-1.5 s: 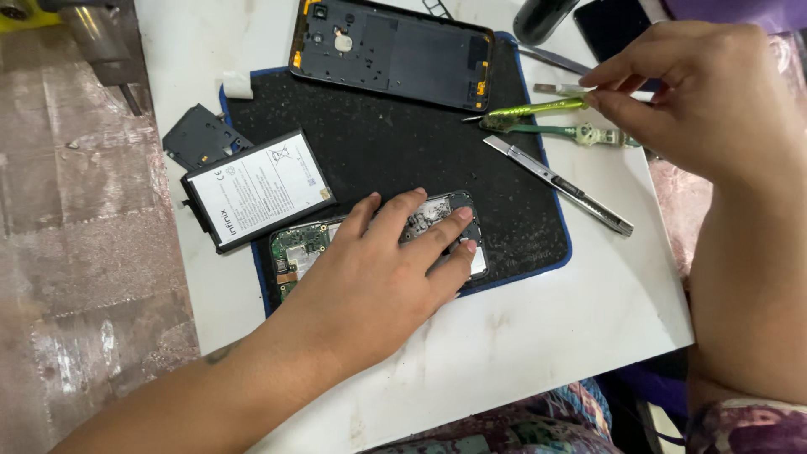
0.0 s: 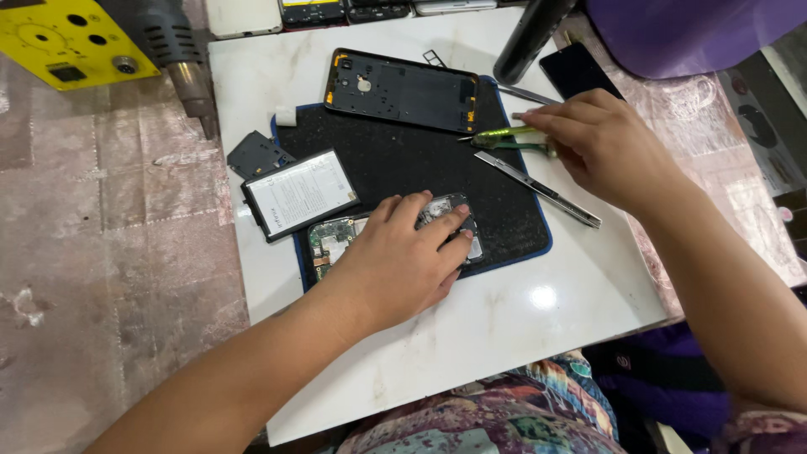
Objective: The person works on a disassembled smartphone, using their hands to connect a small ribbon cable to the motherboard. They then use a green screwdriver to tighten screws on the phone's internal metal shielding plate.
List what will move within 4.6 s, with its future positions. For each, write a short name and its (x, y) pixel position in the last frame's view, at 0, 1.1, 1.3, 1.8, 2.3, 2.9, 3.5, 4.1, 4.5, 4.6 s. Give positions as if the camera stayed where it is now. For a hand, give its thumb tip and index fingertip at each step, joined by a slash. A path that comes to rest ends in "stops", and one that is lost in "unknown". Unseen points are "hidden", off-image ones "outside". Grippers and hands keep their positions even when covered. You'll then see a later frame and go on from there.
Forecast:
green precision screwdriver: (502, 132) (455, 118) (441, 115) (425, 51) (418, 54) (495, 101) (500, 127) (498, 126) stops
left hand: (449, 276)/(464, 239) (444, 267)/(458, 235) (447, 262)/(459, 233) (444, 261)/(456, 233) (444, 260)/(459, 234) (443, 259)/(456, 227) (439, 252)/(451, 226) stops
right hand: (552, 148)/(525, 119) (431, 128)/(429, 88) (424, 151)/(425, 49) (407, 81)/(424, 4) (395, 86)/(414, 13) (469, 124)/(501, 29) (473, 144)/(499, 60) (470, 144)/(497, 62) (464, 147)/(492, 63) (464, 148)/(492, 64)

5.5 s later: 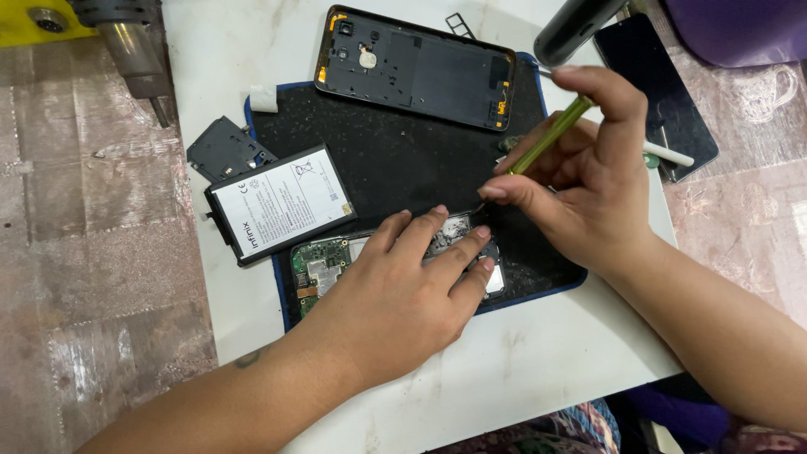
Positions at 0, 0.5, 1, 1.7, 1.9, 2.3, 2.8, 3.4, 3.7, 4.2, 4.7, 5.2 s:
green precision screwdriver: (540, 146) (514, 196) (510, 198) (506, 215) (510, 215) (518, 210) (510, 213) (495, 235) (512, 208) (506, 196) (494, 199) (487, 214)
left hand: (465, 294)/(481, 259) (460, 295)/(479, 257) (461, 298)/(480, 260) (468, 314)/(487, 272) (468, 318)/(489, 273) (461, 306)/(484, 270) (463, 306)/(479, 274) (466, 322)/(495, 276) (456, 315)/(486, 272) (455, 316)/(484, 265) (454, 314)/(483, 260) (458, 320)/(485, 265)
right hand: (492, 188)/(563, 92) (495, 205)/(526, 155) (488, 212)/(515, 160) (515, 233)/(521, 192) (495, 219)/(502, 191) (525, 216)/(525, 186) (510, 228)/(512, 191) (513, 232)/(499, 211) (493, 238)/(520, 166) (484, 227)/(521, 162) (488, 221)/(503, 170) (493, 220)/(495, 199)

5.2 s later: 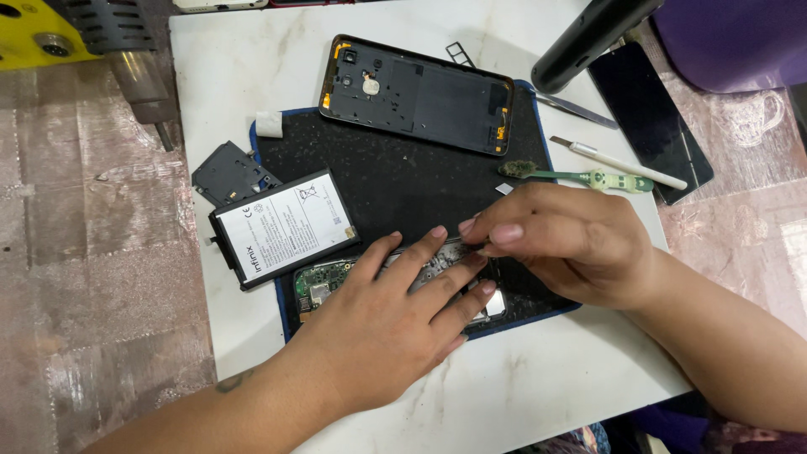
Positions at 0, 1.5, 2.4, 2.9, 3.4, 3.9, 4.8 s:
green precision screwdriver: (489, 241) (457, 113) (551, 177) (542, 191) (522, 213) (526, 212) (534, 230)
left hand: (459, 343)/(485, 288) (461, 366)/(486, 310) (456, 358)/(482, 299) (455, 356)/(480, 305) (454, 344)/(488, 313) (451, 348)/(487, 313) (445, 348)/(484, 313)
right hand: (494, 245)/(498, 229) (454, 137)/(460, 47) (535, 203)/(584, 92) (526, 222)/(550, 111) (512, 250)/(527, 140) (511, 250)/(530, 141) (520, 265)/(547, 167)

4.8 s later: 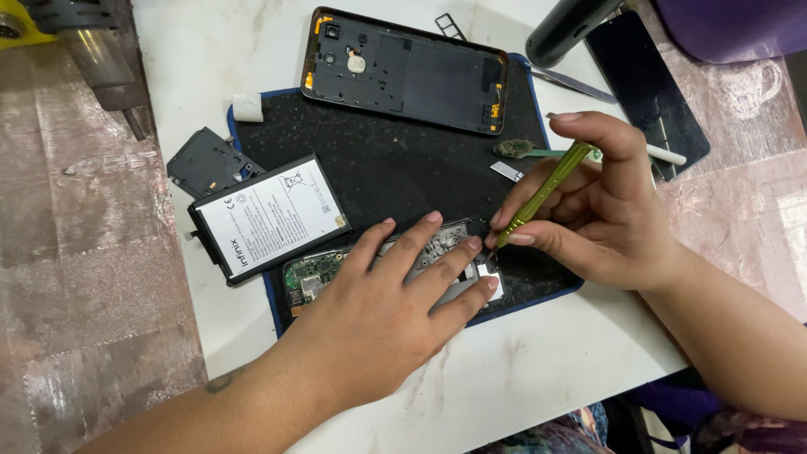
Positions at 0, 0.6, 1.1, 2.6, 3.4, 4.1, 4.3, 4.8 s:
green precision screwdriver: (540, 198) (533, 197) (536, 197) (532, 216) (513, 262) (519, 264) (503, 258) (504, 258)
left hand: (446, 321)/(486, 285) (446, 320)/(485, 284) (458, 331)/(464, 272) (449, 324)/(463, 275) (443, 324)/(465, 273) (439, 320)/(464, 287) stops
right hand: (523, 234)/(557, 130) (517, 234)/(548, 129) (517, 237)/(549, 131) (512, 251)/(545, 166) (497, 280)/(529, 252) (520, 283)/(522, 275) (494, 280)/(525, 252) (498, 284)/(519, 251)

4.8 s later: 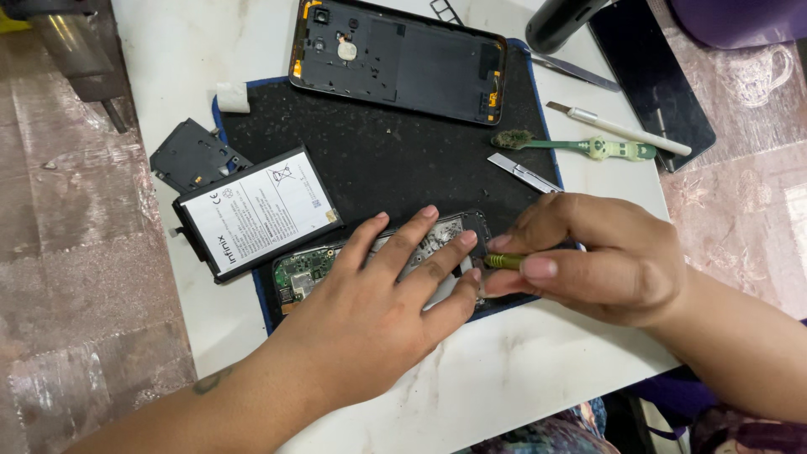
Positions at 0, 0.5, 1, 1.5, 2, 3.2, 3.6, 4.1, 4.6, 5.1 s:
green precision screwdriver: (506, 261) (506, 265) (503, 263) (510, 262) (512, 266) (445, 25) (477, 35) (552, 168) (549, 178) (545, 180)
left hand: (437, 319)/(465, 281) (441, 322)/(467, 281) (442, 326)/(460, 279) (449, 330)/(460, 279) (447, 338)/(460, 284) (446, 352)/(457, 297) stops
right hand: (499, 286)/(521, 255) (485, 293)/(522, 259) (493, 283)/(529, 258) (504, 271)/(544, 255) (517, 269)/(540, 257) (427, 60)/outside (469, 57)/outside (533, 197)/(576, 84) (528, 208)/(568, 107) (528, 211)/(564, 110)

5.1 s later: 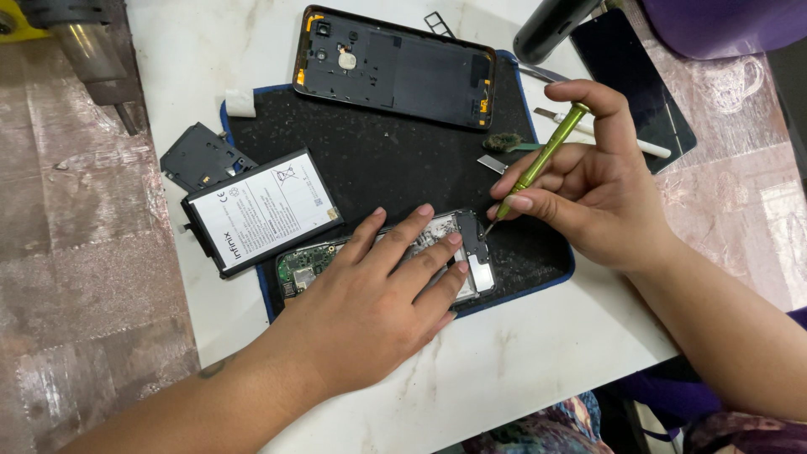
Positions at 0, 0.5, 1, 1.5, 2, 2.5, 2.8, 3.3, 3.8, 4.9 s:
green precision screwdriver: (537, 164) (538, 164) (540, 165) (549, 173) (550, 189) (550, 193) (542, 221) (523, 232) (510, 233) (507, 233)
right hand: (523, 195)/(551, 98) (521, 195)/(552, 97) (523, 197)/(555, 100) (523, 208)/(565, 117) (526, 218)/(567, 140) (524, 220)/(567, 143) (515, 241)/(573, 180) (521, 250)/(540, 212) (504, 250)/(537, 211) (501, 285)/(525, 217)

